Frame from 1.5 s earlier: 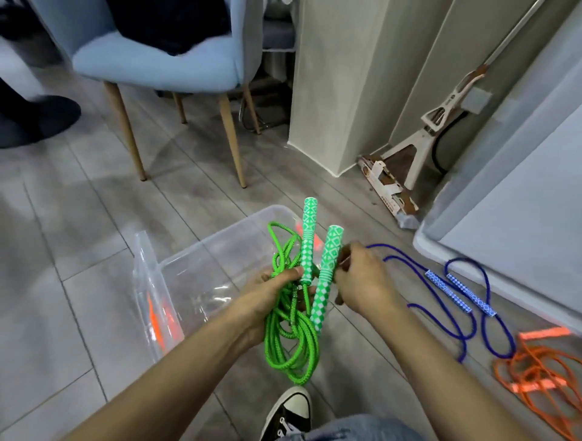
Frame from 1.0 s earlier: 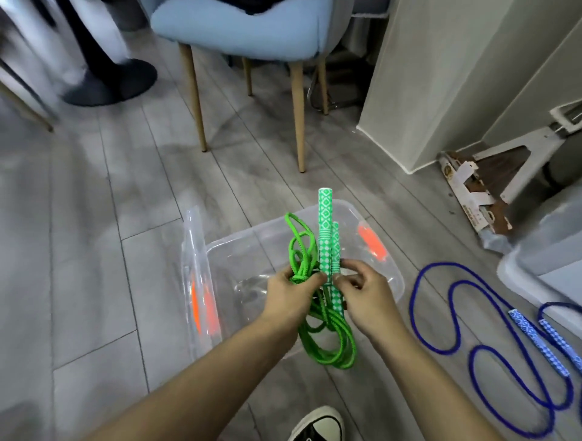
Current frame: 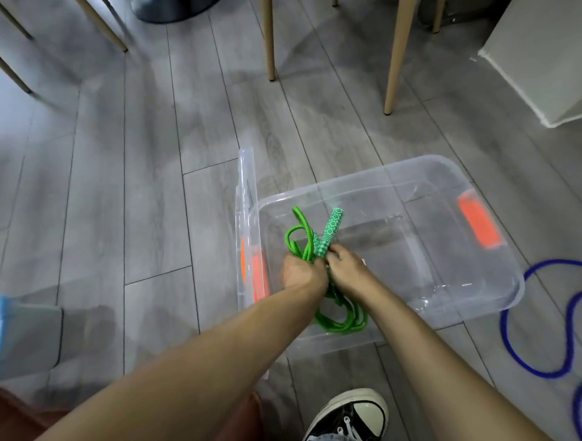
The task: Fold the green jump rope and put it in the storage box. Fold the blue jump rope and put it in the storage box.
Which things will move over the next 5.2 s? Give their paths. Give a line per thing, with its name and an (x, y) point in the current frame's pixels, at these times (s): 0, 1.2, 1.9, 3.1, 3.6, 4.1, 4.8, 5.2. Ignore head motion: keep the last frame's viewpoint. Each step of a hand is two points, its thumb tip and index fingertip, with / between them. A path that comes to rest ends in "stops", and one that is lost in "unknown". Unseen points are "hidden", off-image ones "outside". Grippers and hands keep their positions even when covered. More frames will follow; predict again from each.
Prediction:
blue jump rope: (550, 332) (550, 332) (550, 332) (550, 332) outside outside hidden hidden
left hand: (320, 256)/(305, 259) (342, 281)/(337, 241) (549, 427)/outside outside outside outside unknown
right hand: (324, 256)/(322, 250) (380, 256)/(380, 221) outside outside outside outside unknown

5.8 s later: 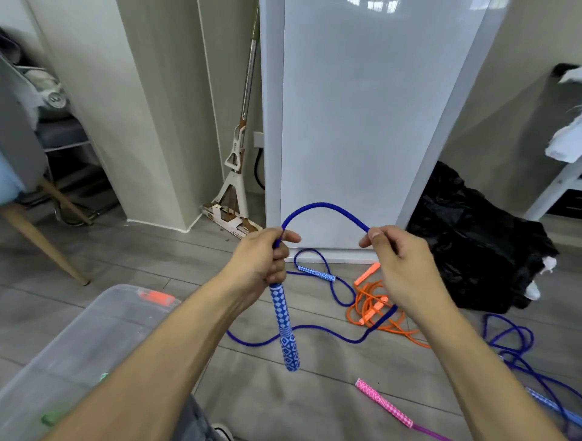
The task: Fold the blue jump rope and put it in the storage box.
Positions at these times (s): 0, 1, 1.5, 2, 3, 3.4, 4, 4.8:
blue jump rope: (296, 291) (267, 252) (296, 263) (253, 255) (264, 241) (286, 238) (319, 247) (234, 230)
left hand: (282, 233)/(300, 244) (260, 208)/(275, 212) (292, 226)/(305, 232) (244, 213)/(253, 218) (256, 218)/(265, 219) (291, 227)/(302, 238) (326, 241)/(330, 256) (241, 206)/(247, 212)
right hand: (374, 232)/(358, 245) (331, 253)/(324, 273) (311, 255)/(319, 285) (359, 248)/(357, 256) (362, 267)/(362, 284) (365, 229)/(363, 248) (327, 252)/(328, 267) (354, 267)/(355, 287)

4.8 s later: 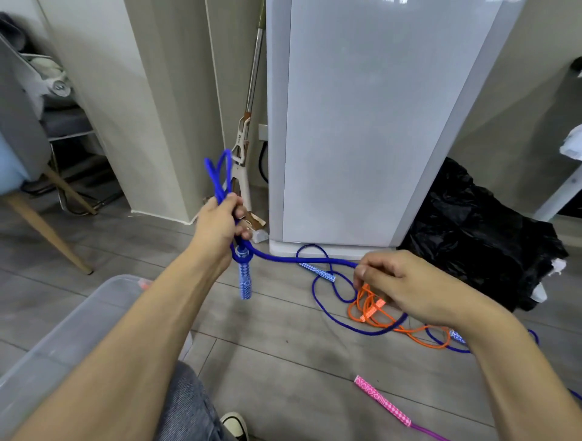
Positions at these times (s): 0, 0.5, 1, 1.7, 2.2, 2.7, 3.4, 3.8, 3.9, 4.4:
blue jump rope: (233, 223) (320, 247) (236, 221) (312, 244) (238, 218) (308, 233) (239, 211) (284, 233) (304, 243) (309, 245)
left hand: (241, 199)/(247, 205) (326, 241)/(327, 254) (237, 200)/(244, 207) (324, 232)/(328, 247) (233, 203)/(237, 204) (313, 227)/(314, 238) (232, 190)/(241, 203) (289, 217)/(300, 229) (309, 227)/(322, 241) (310, 225)/(318, 239)
right hand: (355, 264)/(355, 285) (338, 239)/(332, 256) (365, 261)/(368, 282) (324, 249)/(325, 259) (332, 282)/(339, 312) (332, 244)/(335, 268) (360, 259)/(368, 284) (360, 227)/(357, 254) (341, 234)/(342, 261) (316, 253)/(323, 276)

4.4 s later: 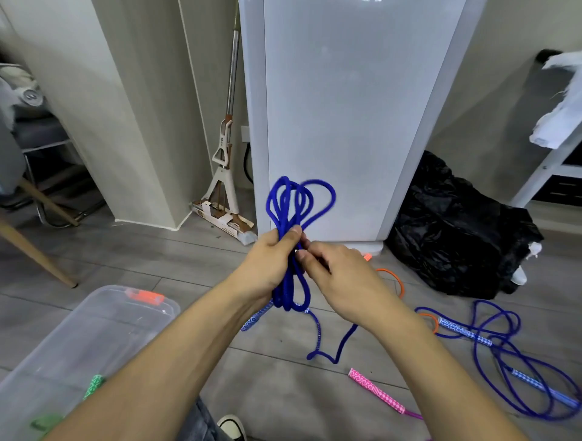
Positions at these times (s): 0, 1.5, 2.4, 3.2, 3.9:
blue jump rope: (291, 244) (251, 219) (249, 220) (304, 246) (286, 206)
left hand: (292, 224)/(300, 237) (252, 205)/(260, 211) (254, 217)/(261, 225) (299, 262)/(293, 260) (292, 216)/(282, 225)
right hand: (298, 251)/(306, 273) (336, 251)/(350, 276) (359, 219)/(346, 225) (345, 206)/(339, 207) (326, 259)/(318, 273)

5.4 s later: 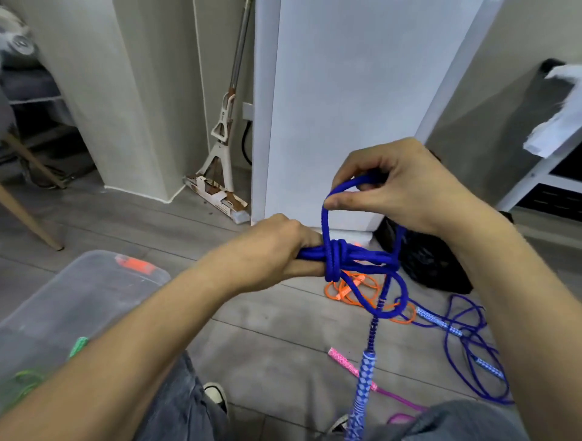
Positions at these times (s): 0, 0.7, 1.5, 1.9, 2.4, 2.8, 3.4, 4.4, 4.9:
blue jump rope: (338, 258) (291, 214) (329, 209) (298, 225) (307, 185) (257, 160) (296, 185) (288, 179) (285, 182)
left hand: (333, 269)/(305, 271) (291, 223)/(281, 234) (317, 222)/(322, 220) (288, 229)/(281, 225) (297, 199)/(305, 210) (256, 172)/(270, 180) (287, 197)/(301, 210) (284, 191)/(300, 201) (280, 192)/(297, 202)
right hand: (326, 202)/(337, 198) (323, 235)/(313, 250) (330, 228)/(339, 236) (316, 235)/(321, 241) (343, 203)/(350, 220) (352, 262)/(343, 271) (371, 158)/(351, 167) (367, 180)/(361, 193) (338, 187)/(337, 202)

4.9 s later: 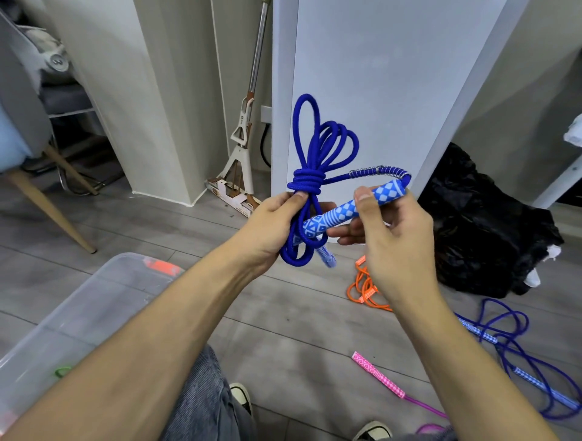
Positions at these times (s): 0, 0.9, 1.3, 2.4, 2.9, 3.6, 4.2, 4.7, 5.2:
blue jump rope: (308, 184) (297, 189) (274, 193) (286, 198) (264, 196) (201, 201) (76, 279) (95, 335) (122, 356)
left hand: (303, 194)/(320, 204) (301, 198)/(316, 204) (288, 186)/(294, 187) (292, 184)/(301, 187) (244, 169)/(264, 174) (184, 178)/(202, 181) (58, 275)/(62, 273) (89, 329)/(83, 336) (117, 350)/(112, 363)
right hand: (364, 187)/(363, 203) (304, 253)/(321, 217) (316, 249)/(327, 207) (300, 242)/(307, 227) (289, 254)/(304, 273) (288, 285)/(291, 287) (183, 282)/(176, 272) (136, 301)/(134, 287) (117, 335)/(118, 326)

